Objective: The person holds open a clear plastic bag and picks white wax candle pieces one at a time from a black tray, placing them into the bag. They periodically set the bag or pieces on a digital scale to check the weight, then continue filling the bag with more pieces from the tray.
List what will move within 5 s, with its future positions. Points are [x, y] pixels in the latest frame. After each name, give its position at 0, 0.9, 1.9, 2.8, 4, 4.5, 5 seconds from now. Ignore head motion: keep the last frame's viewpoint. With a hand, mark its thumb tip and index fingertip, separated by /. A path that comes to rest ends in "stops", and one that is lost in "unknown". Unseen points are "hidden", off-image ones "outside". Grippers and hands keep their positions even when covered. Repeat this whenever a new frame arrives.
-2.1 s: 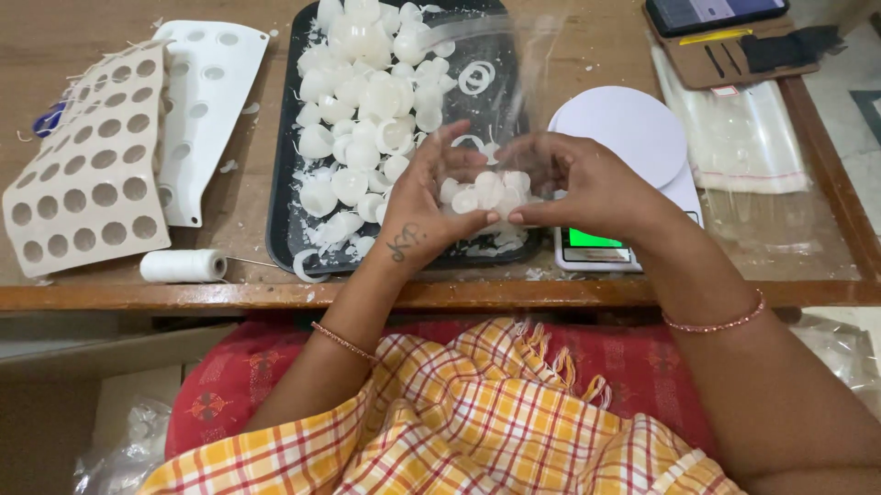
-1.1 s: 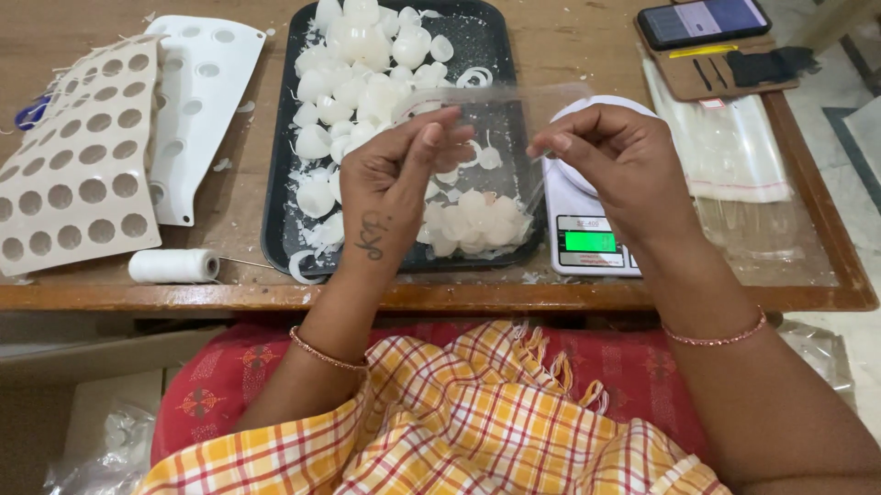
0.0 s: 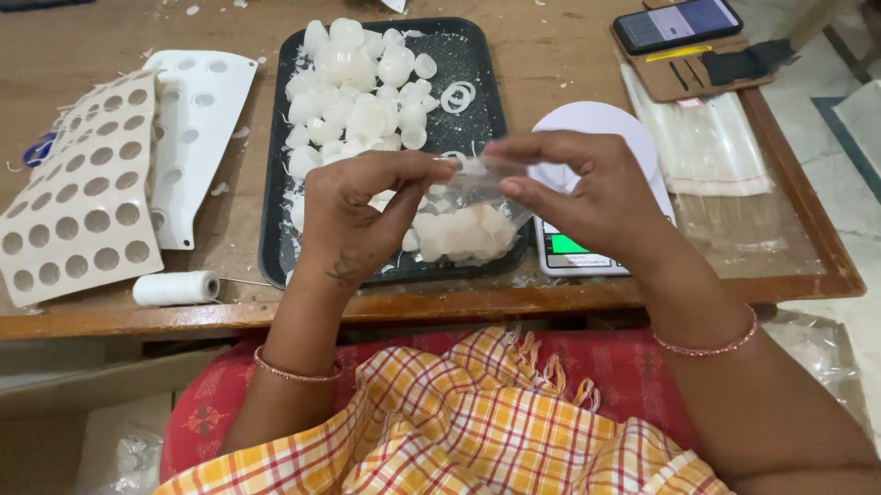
clear plastic bag filled with wax pieces: [468, 217] outside [850, 386] hidden hidden hidden hidden
empty clear plastic bag: [730, 231] [730, 231] [730, 231] [738, 214] [472, 170] [472, 205] [507, 244]
left hand: [428, 176]/[443, 160] outside outside [549, 221]/[550, 190] [445, 189]/[359, 99] [459, 176]/[388, 111] [518, 219]/[507, 189]
right hand: [513, 181]/[503, 135] outside [786, 409]/[827, 384] [709, 246]/[718, 230] [569, 175]/[578, 176] [549, 182]/[551, 172] [526, 195]/[528, 190]

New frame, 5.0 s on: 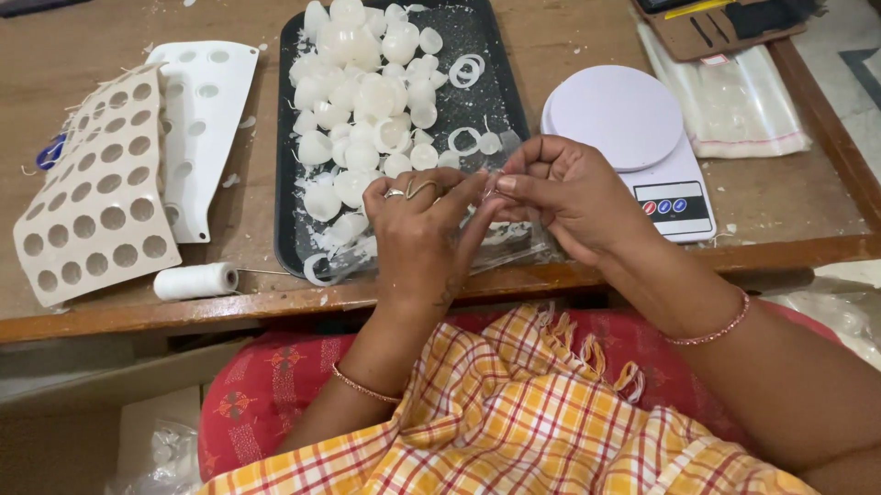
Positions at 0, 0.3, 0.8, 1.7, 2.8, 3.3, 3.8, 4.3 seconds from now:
empty clear plastic bag: [489, 231] [474, 210] [341, 140] [336, 175] [376, 185] [382, 188] stops
handful of white wax pieces: hidden hidden hidden [428, 209] [513, 190] [684, 65] [680, 90] [677, 110]
small white wax candle piece: hidden hidden hidden hidden [473, 160] [636, 75] [606, 147] [603, 149]
left hand: [497, 205]/[482, 175] [465, 183]/[457, 180] [288, 127]/[288, 144] [297, 123]/[294, 141] [349, 147]/[345, 163] [357, 150]/[350, 164] stops
right hand: [507, 179]/[509, 174] [514, 173]/[515, 167] [491, 186]/[488, 162] [424, 230]/[420, 199] [486, 148]/[476, 156] [632, 80]/[641, 71] [605, 141]/[613, 145] [655, 54]/[638, 89]

